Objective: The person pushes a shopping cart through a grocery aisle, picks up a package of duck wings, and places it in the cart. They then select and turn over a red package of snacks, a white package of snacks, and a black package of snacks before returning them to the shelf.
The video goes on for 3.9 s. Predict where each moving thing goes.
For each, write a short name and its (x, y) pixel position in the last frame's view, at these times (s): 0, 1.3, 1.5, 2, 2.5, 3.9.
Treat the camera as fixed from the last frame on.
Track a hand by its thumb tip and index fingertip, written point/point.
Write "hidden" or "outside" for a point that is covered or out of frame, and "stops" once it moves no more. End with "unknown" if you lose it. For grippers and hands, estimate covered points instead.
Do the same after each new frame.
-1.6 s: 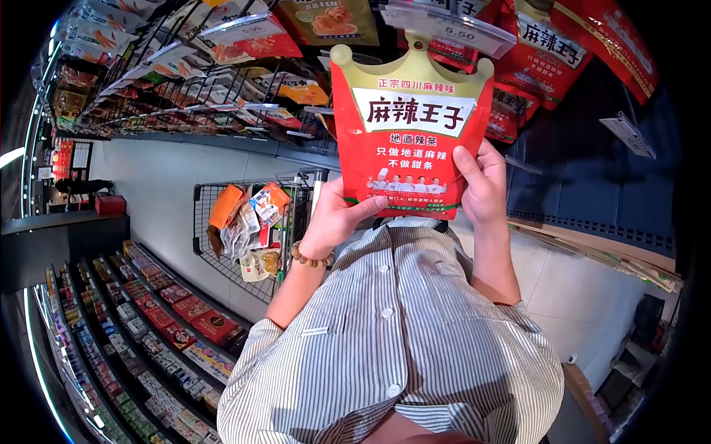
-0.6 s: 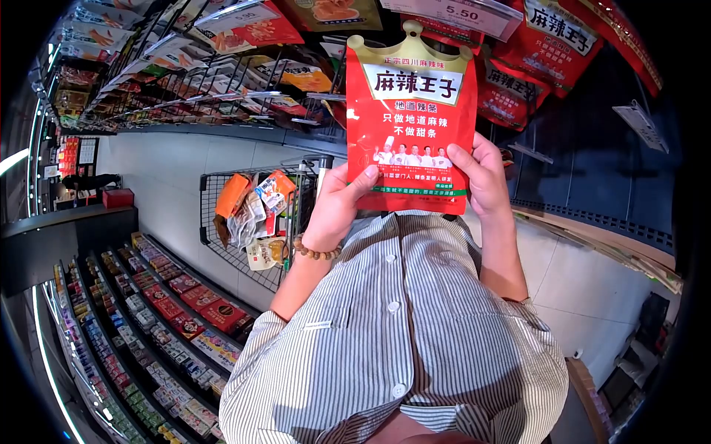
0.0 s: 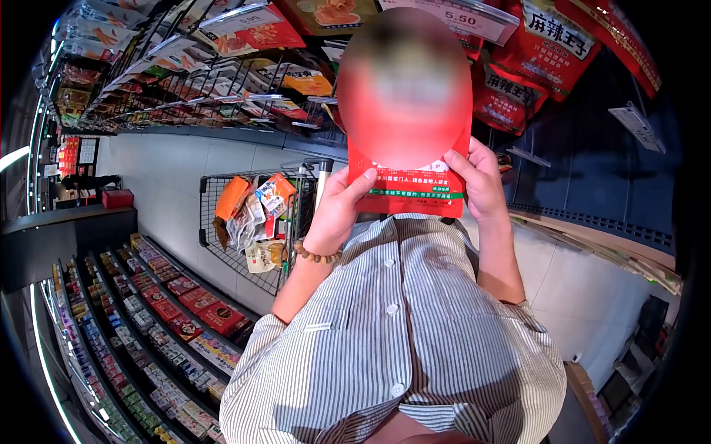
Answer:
red crown-topped snack bag: (408, 128) (380, 125) (382, 126) (396, 132) stops
left hand: (370, 173)/(383, 164) (370, 168)/(374, 147) (366, 167)/(372, 150) (373, 174)/(381, 161) stops
right hand: (447, 152)/(439, 137) (417, 188)/(417, 142) (456, 152)/(470, 116) (446, 166)/(442, 143) stops

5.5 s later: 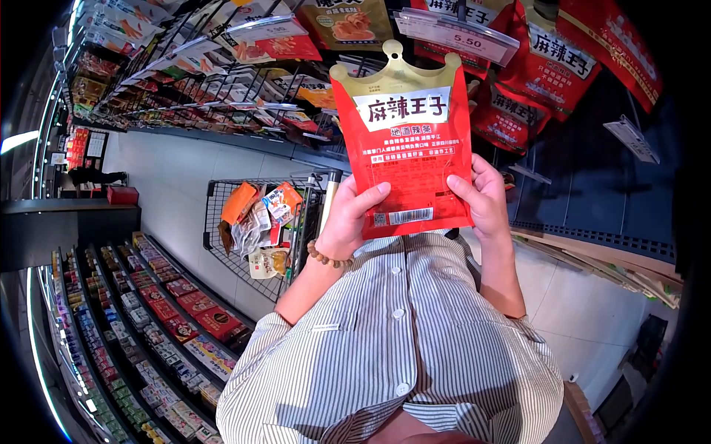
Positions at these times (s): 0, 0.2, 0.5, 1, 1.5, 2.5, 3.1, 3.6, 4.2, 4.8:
red crown-topped snack bag: (407, 145) (407, 146) (407, 146) (408, 147) (397, 138) (443, 118) (449, 105) (444, 116) (438, 114) (435, 122)
left hand: (385, 185)/(392, 166) (386, 187)/(392, 168) (386, 186)/(394, 169) (386, 188)/(392, 169) (386, 180)/(387, 160) (426, 213)/(419, 166) (412, 208)/(403, 163) stops

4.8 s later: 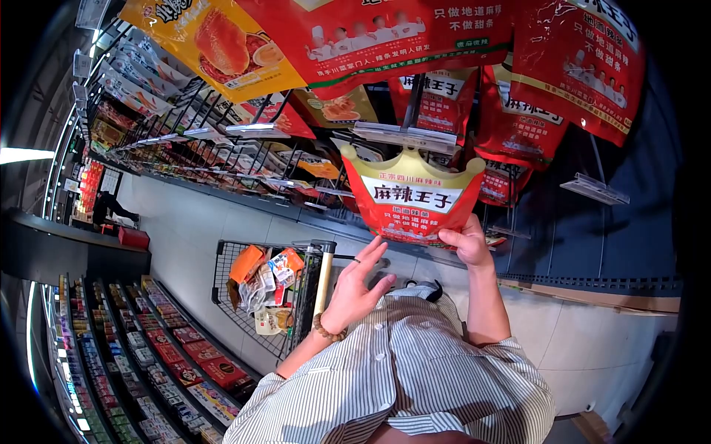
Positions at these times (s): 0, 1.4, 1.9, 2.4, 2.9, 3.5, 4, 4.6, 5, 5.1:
red crown-topped snack bag: (410, 202) (416, 182) (409, 199) (419, 181) (423, 151) (427, 125) (399, 120) stops
wire shopping cart: (270, 292) (270, 292) (270, 292) (270, 292) (270, 292) (256, 295) (252, 286) (226, 277) (212, 270) (208, 270)
right hand: (442, 233)/(433, 218) (447, 219)/(437, 200) (443, 230)/(438, 216) (448, 215)/(442, 198) (448, 177)/(445, 163) (451, 147)/(455, 135) (459, 156)/(468, 145) (393, 168)/(403, 155) (333, 170)/(337, 160) (311, 174)/(315, 163)

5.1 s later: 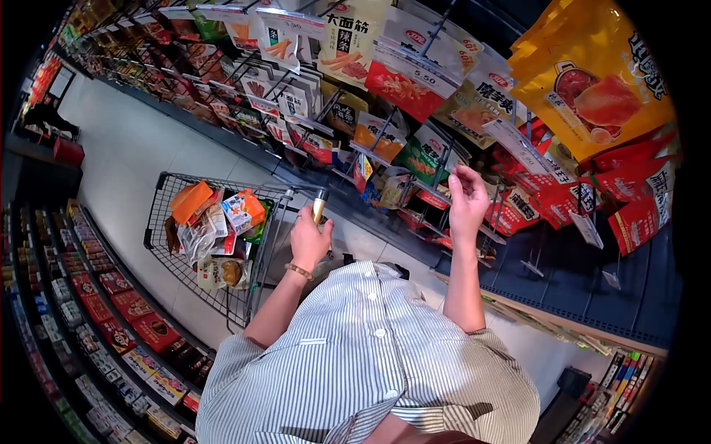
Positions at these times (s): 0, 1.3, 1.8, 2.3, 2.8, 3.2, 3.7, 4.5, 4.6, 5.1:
red and white konjac snack bag: (411, 69) (403, 74) (370, 119) (332, 135) (313, 136) (313, 138) (311, 137) (313, 138) (313, 137) (273, 141)
wire shopping cart: (222, 243) (191, 220) stops
left hand: (330, 224)/(312, 210) (302, 205)/(288, 180) (298, 183)/(295, 156) (305, 188)/(308, 168) (295, 184)/(300, 173) (292, 183)/(298, 174) (290, 182)/(295, 172) (291, 181)/(295, 166) (289, 177)/(290, 158) (297, 191)/(302, 162)
right hand: (452, 179)/(457, 169) (414, 103)/(418, 97) (398, 154)/(397, 141) (359, 170)/(357, 161) (340, 178)/(341, 165) (342, 179)/(343, 165) (341, 179)/(342, 164) (343, 178)/(343, 162) (342, 174)/(341, 164) (301, 215)/(299, 174)

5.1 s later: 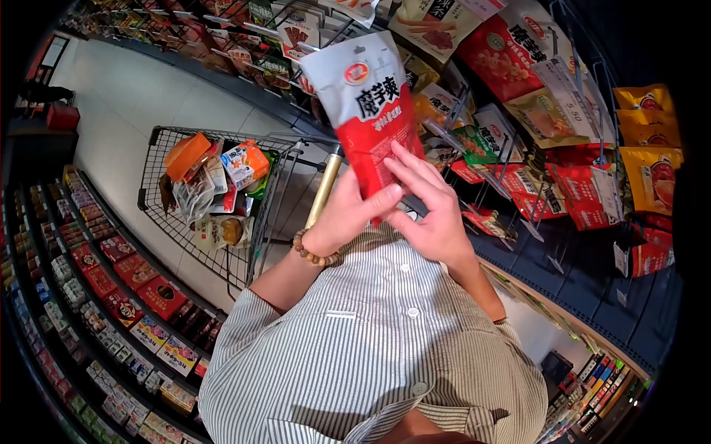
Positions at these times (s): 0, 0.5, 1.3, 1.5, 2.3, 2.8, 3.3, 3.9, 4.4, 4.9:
red and white konjac snack bag: (372, 120) (372, 127) (376, 132) (375, 132) (376, 131) (377, 132) (369, 131) (421, 118) (464, 115) (487, 129)
left hand: (396, 187)/(393, 147) (351, 160)/(363, 145) (351, 164)/(364, 149) (351, 165)/(363, 149) (352, 167)/(365, 149) (353, 169)/(367, 152) (352, 167)/(366, 151) (403, 199)/(397, 145) (413, 194)/(411, 144) (426, 171)/(430, 132)
right hand: (389, 211)/(392, 163) (430, 168)/(448, 131) (427, 172)/(444, 135) (428, 172)/(442, 137) (429, 173)/(441, 141) (430, 173)/(443, 141) (431, 170)/(452, 135) (399, 199)/(413, 152) (464, 157)/(459, 141) (488, 169)/(488, 154)

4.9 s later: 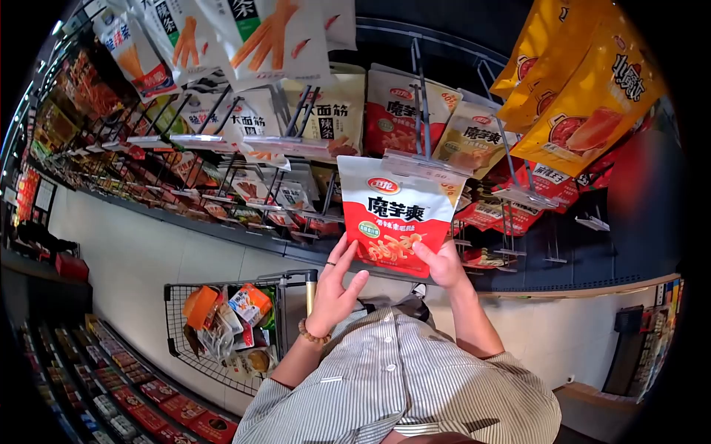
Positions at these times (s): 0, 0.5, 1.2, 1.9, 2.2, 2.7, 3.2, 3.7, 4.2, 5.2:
red and white konjac snack bag: (394, 218) (411, 199) (413, 148) (405, 136) stops
white spicy strip bag with green label: (254, 128) (254, 128) (254, 128) (254, 128) (254, 128) (254, 128) (254, 128) (254, 128) (254, 128) (244, 161)
wire shopping cart: (235, 331) (235, 331) (235, 331) (246, 337) (251, 334) (239, 335) (206, 338) (186, 330) (183, 311) (167, 284)
left hand: (363, 275)/(355, 243) (376, 261)/(363, 227) (349, 264)/(336, 236) (327, 297)/(307, 291) (320, 294)/(310, 293) (310, 291)/(299, 289) (287, 288)/(277, 285) (270, 287)/(259, 281) (257, 281)/(243, 278) (243, 190)/(245, 186)
right hand: (414, 247)/(411, 233) (429, 226)/(419, 218) (426, 178)/(427, 169) (430, 185)/(429, 180) (428, 188)/(427, 183) (430, 189)/(435, 177) (406, 200)/(415, 187) (363, 211)/(368, 202) (307, 178)/(310, 168) (268, 181)/(271, 176)

